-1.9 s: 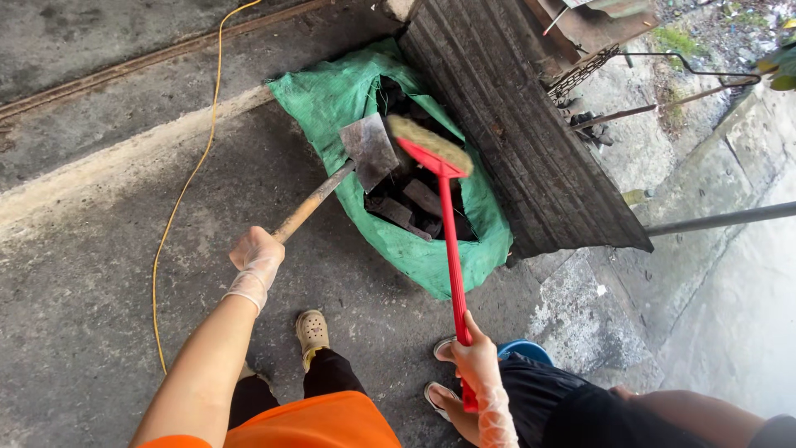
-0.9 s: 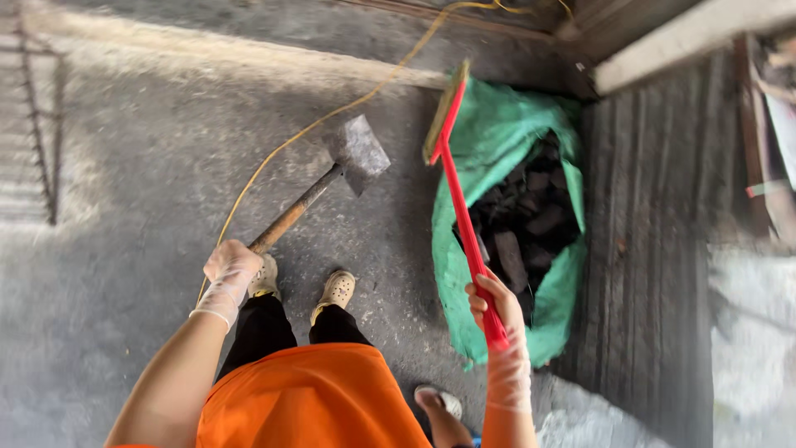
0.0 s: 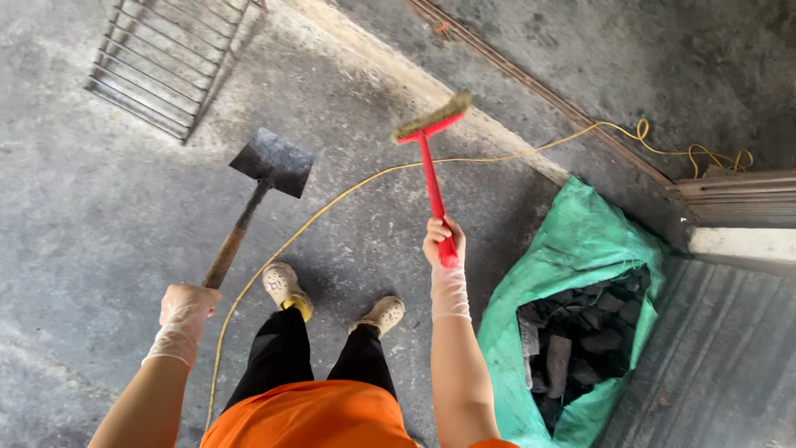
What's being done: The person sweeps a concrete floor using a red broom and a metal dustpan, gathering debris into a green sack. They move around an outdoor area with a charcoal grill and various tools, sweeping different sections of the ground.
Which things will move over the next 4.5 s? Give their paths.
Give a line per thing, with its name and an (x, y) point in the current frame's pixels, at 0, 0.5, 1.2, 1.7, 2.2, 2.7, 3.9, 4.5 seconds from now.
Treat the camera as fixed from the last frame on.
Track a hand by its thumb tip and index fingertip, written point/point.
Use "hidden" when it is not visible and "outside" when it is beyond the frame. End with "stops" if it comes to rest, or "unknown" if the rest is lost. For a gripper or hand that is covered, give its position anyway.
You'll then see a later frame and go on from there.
red hand broom: (429, 168) (444, 233) (439, 182) (507, 188) (455, 142) (449, 146) (312, 86) (288, 55)
metal shovel with wooden handle: (252, 205) (225, 180) (245, 124) (276, 74) (282, 68) (257, 55) (206, 132) (190, 174)
left hand: (216, 298)/(205, 309) (180, 271)/(170, 283) (176, 188)/(166, 194) (207, 113)/(199, 117) (201, 101)/(194, 104) (199, 102)/(186, 105) (158, 218)/(150, 225) (143, 255)/(134, 259)
right hand: (447, 218)/(440, 222) (441, 264)/(434, 268) (452, 228)/(446, 230) (508, 200)/(503, 201) (423, 170)/(425, 170) (423, 167)/(423, 171) (317, 152)/(324, 139) (305, 121)/(312, 107)

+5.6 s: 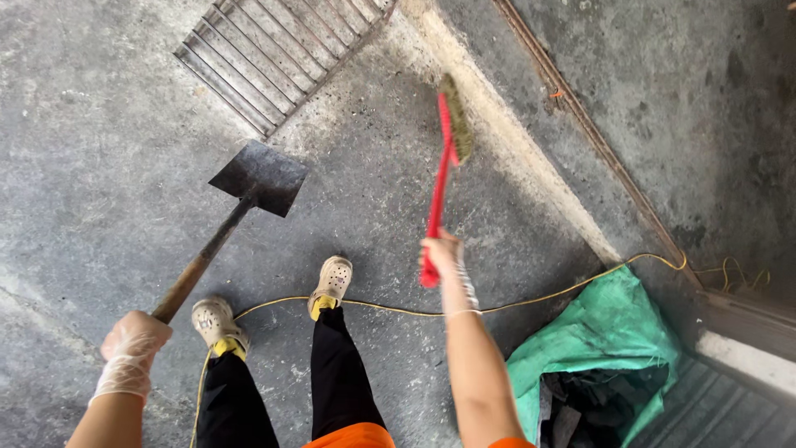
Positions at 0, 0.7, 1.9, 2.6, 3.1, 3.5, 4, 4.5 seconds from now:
red hand broom: (442, 180) (317, 202) (315, 217) (251, 257) (199, 277) (132, 287) (155, 278) (137, 173)
metal shovel with wooden handle: (229, 225) (158, 244) (161, 250) (107, 230) (102, 223) (72, 225) outside outside
left hand: (164, 331)/(148, 332) (91, 340)/(80, 340) (100, 344)/(93, 341) (3, 315)/(7, 309) (1, 305)/(3, 300) (22, 294)/(7, 303) outside outside
right hand: (419, 246)/(422, 236) (308, 274)/(313, 262) (298, 292)/(315, 266) (215, 330)/(229, 318) (158, 368)/(188, 340) (114, 391)/(148, 355) (166, 319)/(163, 326) (154, 140)/(153, 146)

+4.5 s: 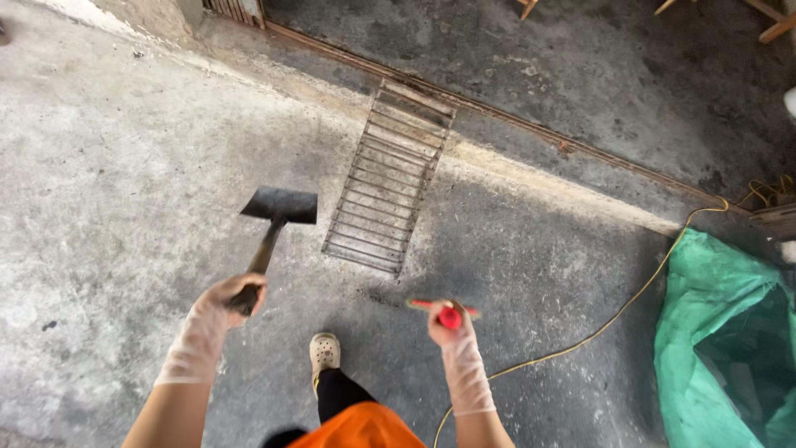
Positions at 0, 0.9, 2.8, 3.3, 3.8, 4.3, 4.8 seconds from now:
red hand broom: (445, 311) (219, 16) (321, 14) (324, 28) (328, 43) (333, 62) (298, 51)
metal shovel with wooden handle: (271, 236) (240, 71) hidden hidden hidden (304, 80) (234, 93)
metal grill grates: (389, 178) (389, 178) (398, 172) (470, 199) (483, 208) stops
left hand: (263, 268)/(260, 277) (215, 61)/(226, 75) (317, 39)/(318, 42) unknown
right hand: (444, 288)/(445, 292) (195, 33)/(198, 46) (407, 158)/(399, 170) (482, 186)/(474, 202) (445, 142)/(459, 132) (404, 75)/(382, 92) (328, 125)/(324, 127)

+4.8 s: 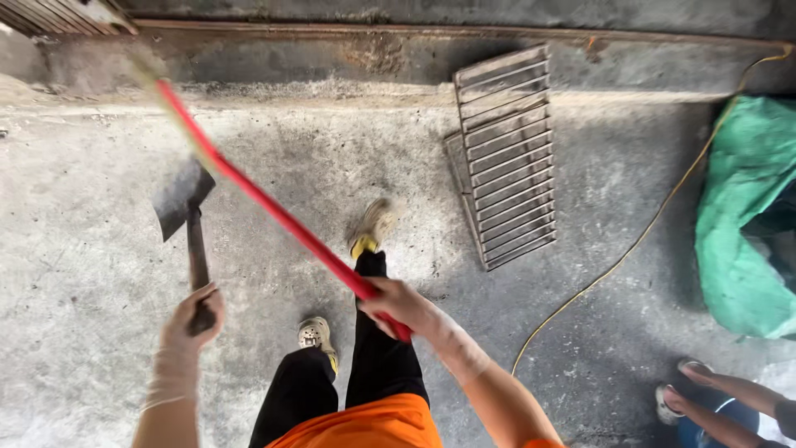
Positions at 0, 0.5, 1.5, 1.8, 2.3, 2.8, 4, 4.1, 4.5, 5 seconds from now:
red hand broom: (267, 203) (449, 229) (415, 290) (378, 249) (408, 352) (360, 371) (396, 291) (413, 295) (362, 252) (369, 280)
metal shovel with wooden handle: (194, 230) (240, 292) (305, 313) (286, 318) (184, 321) (203, 327) (251, 348) (248, 352) (248, 347) (233, 355)
left hand: (215, 282)/(215, 287) (253, 352)/(247, 368) (314, 365)/(311, 379) (291, 366)/(289, 376) (167, 391)/(162, 401) (183, 396)/(176, 406) (265, 426)/(264, 430) (264, 426)/(264, 427) (270, 429)/(268, 426) (244, 434)/(244, 432)
right hand: (362, 307)/(352, 293) (437, 299)/(439, 295) (450, 362)/(447, 347) (416, 291)/(404, 298) outside (321, 434)/(324, 433) (409, 349)/(408, 340) (432, 356)/(431, 343) (349, 300)/(352, 290) (383, 355)/(381, 332)

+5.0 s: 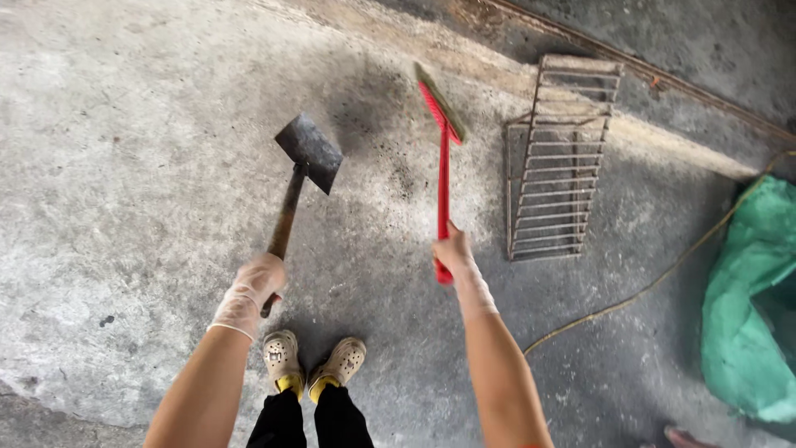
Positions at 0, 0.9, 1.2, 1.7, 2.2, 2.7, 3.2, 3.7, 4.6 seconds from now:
red hand broom: (444, 168) (360, 250) (435, 320) (337, 261) (389, 222) (381, 356) (319, 218) (360, 204) (229, 182)
metal shovel with wooden handle: (292, 194) (264, 222) (227, 238) (186, 262) (243, 283) (200, 366) (205, 398) (238, 320) (170, 249)
left hand: (275, 275)/(271, 279) (259, 279)/(259, 285) (218, 316)/(217, 322) (203, 338)/(200, 344) (280, 354)/(280, 362) (279, 427)/(284, 429) outside (273, 373)/(279, 375) (207, 294)/(206, 302)
right hand: (433, 249)/(434, 230) (357, 337)/(367, 312) (415, 391)/(423, 378) (341, 329)/(344, 331) (402, 268)/(405, 269) (477, 357)/(449, 341) (387, 225)/(376, 221) (433, 213)/(420, 206) (215, 228)/(220, 230)

